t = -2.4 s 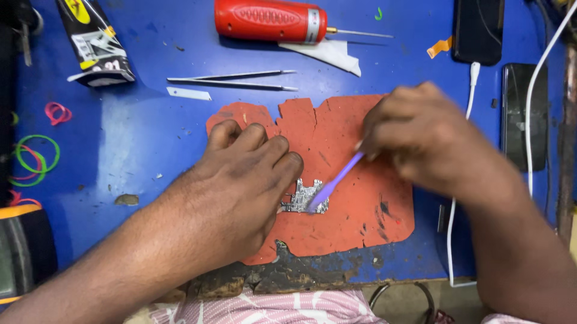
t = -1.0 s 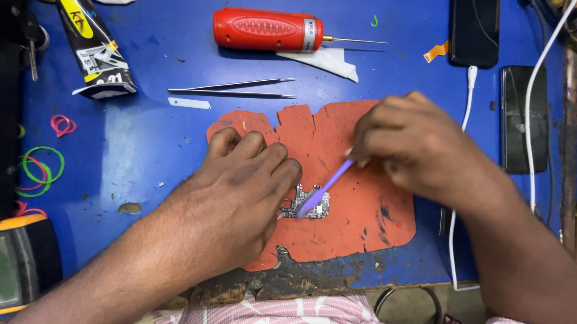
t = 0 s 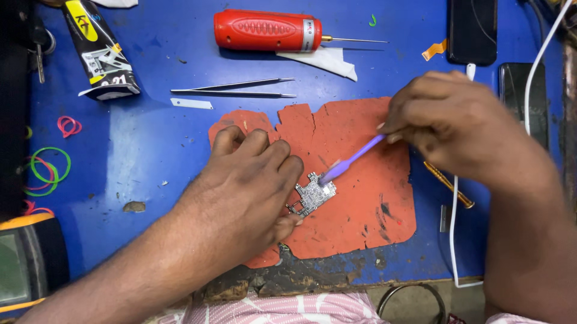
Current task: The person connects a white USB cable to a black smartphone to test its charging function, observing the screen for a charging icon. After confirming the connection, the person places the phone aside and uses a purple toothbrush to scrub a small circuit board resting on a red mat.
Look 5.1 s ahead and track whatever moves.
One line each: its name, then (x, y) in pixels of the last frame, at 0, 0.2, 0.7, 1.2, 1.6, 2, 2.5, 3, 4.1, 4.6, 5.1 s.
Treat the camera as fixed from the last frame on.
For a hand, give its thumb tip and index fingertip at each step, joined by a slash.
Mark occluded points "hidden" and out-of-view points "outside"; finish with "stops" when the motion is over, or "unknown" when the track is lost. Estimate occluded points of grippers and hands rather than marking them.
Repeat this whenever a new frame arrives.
purple toothbrush: (355, 157) (345, 171) (337, 179) (344, 172) (334, 168) (320, 184) (341, 154) (337, 162) (334, 179) (356, 163) (332, 184)
left hand: (292, 226)/(282, 190) (296, 222)/(286, 180) (280, 198)/(297, 184) (278, 202)/(291, 185) (262, 203)/(286, 185) (265, 198)/(292, 177) (268, 206)/(296, 172) (265, 199)/(294, 178) (276, 202)/(307, 169) (281, 205)/(305, 170) (283, 205)/(305, 168)
right hand: (393, 138)/(385, 133) (397, 152)/(383, 150) (395, 157)/(380, 155) (386, 145)/(370, 147) (385, 147)/(373, 149) (375, 154)/(363, 157) (395, 138)/(375, 139) (390, 144)/(368, 147) (402, 156)/(379, 154) (393, 144)/(379, 146) (385, 155)/(376, 162)

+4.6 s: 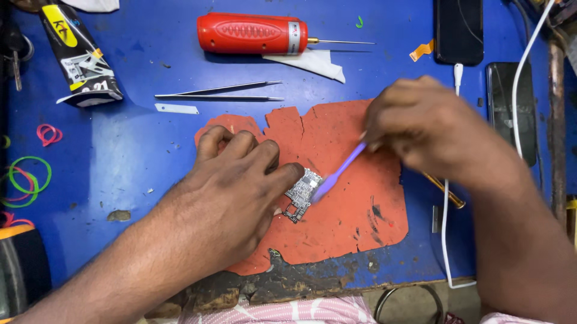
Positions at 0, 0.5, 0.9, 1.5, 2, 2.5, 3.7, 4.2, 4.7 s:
purple toothbrush: (343, 167) (320, 189) (317, 177) (325, 163) (314, 177) (332, 154) (341, 153) (318, 189) (340, 163)
right hand: (379, 148)/(365, 149) (372, 159)/(363, 165) (379, 163)/(359, 159) (375, 148)/(359, 152) (362, 145)/(355, 155) (374, 132)/(362, 137) (389, 135)/(370, 137) (387, 158)/(362, 161) (387, 141)/(357, 140)

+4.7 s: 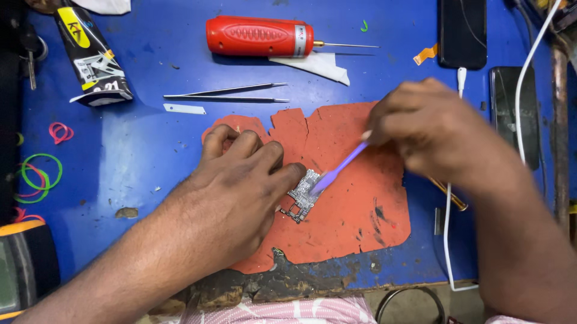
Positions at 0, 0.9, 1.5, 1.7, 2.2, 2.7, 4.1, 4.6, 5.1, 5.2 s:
purple toothbrush: (345, 163) (339, 153) (342, 153) (328, 175) (342, 168) (327, 191) (335, 157) (326, 172) (326, 167) (322, 172)
right hand: (393, 142)/(363, 140) (389, 137)/(371, 135) (391, 136)/(372, 138) (394, 153)/(366, 150) (389, 148)/(363, 146) (396, 170)/(366, 167) (390, 138)/(363, 139) (381, 156)/(355, 155) (393, 149)/(365, 147) (390, 153)/(366, 152)

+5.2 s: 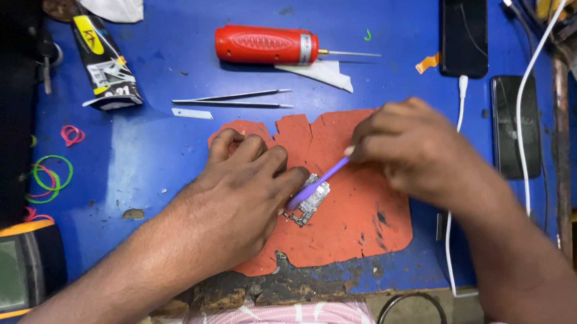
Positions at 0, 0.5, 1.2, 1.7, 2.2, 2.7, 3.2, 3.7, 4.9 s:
purple toothbrush: (325, 177) (337, 166) (328, 192) (358, 167) (321, 202) (345, 172) (328, 180) (352, 148) (342, 180)
small circuit board: (308, 200) (308, 199) (305, 197) (309, 198) (305, 197) (304, 200) (308, 200) (313, 200) (299, 208)
left hand: (269, 210)/(296, 178) (268, 209)/(297, 178) (273, 210)/(299, 179) (270, 209)/(299, 179) (272, 210)/(299, 178) (268, 212)/(299, 178) (273, 209)/(299, 179) (285, 219)/(293, 178) (267, 210)/(281, 186)
right hand: (392, 159)/(368, 158) (397, 149)/(366, 146) (389, 159)/(372, 162) (401, 146)/(382, 149) (386, 169)/(363, 171) (389, 148)/(367, 151) (388, 164)/(361, 161) (416, 120)/(397, 126) (365, 158)/(356, 152)

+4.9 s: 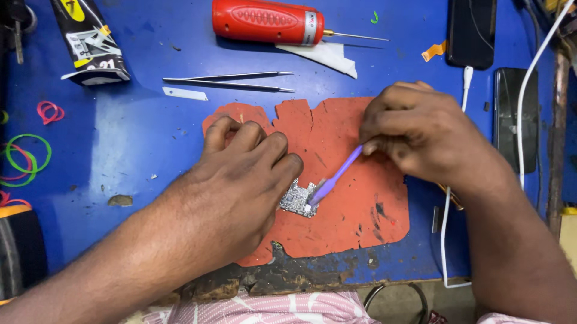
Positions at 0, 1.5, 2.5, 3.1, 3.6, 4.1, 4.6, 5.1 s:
purple toothbrush: (342, 171) (329, 162) (317, 177) (326, 169) (339, 166) (319, 195) (347, 165) (319, 190)
left hand: (263, 201)/(278, 176) (253, 199)/(273, 175) (251, 201)/(270, 176) (252, 204)/(270, 173) (252, 201)/(272, 172) (255, 198)/(270, 174) (256, 197)/(270, 177) (259, 202)/(273, 177)
right hand: (366, 148)/(357, 141) (358, 142)/(352, 143) (365, 147)/(351, 158) (379, 144)/(361, 151) (380, 141)/(363, 145) (374, 158)/(356, 162) (386, 144)/(374, 147) (373, 163)/(356, 163)

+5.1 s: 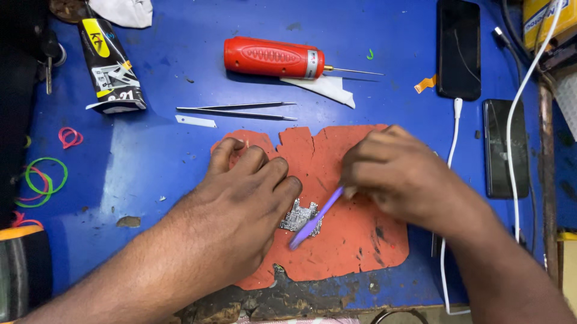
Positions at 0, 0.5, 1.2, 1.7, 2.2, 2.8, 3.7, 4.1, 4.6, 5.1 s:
purple toothbrush: (323, 212) (322, 199) (313, 206) (341, 188) (328, 207) (318, 219) (319, 194) (330, 187) (325, 194) (355, 164)
small circuit board: (300, 219) (303, 221) (299, 218) (301, 214) (302, 211) (302, 212) (300, 214) (301, 213) (305, 207) (310, 210)
left hand: (267, 222)/(281, 198) (263, 222)/(280, 201) (265, 223)/(279, 196) (284, 228)/(275, 193) (256, 218)/(275, 201) (260, 217)/(275, 200) (263, 215)/(270, 198) (251, 210)/(272, 191) (285, 231)/(281, 185) (289, 228)/(284, 188)
right hand: (373, 186)/(358, 186) (376, 180)/(355, 179) (368, 179)/(355, 184) (381, 167)/(371, 166) (380, 185)/(361, 189) (362, 184)/(347, 187) (372, 164)/(365, 170) (382, 165)/(366, 172) (379, 162)/(366, 169) (381, 148)/(380, 140)

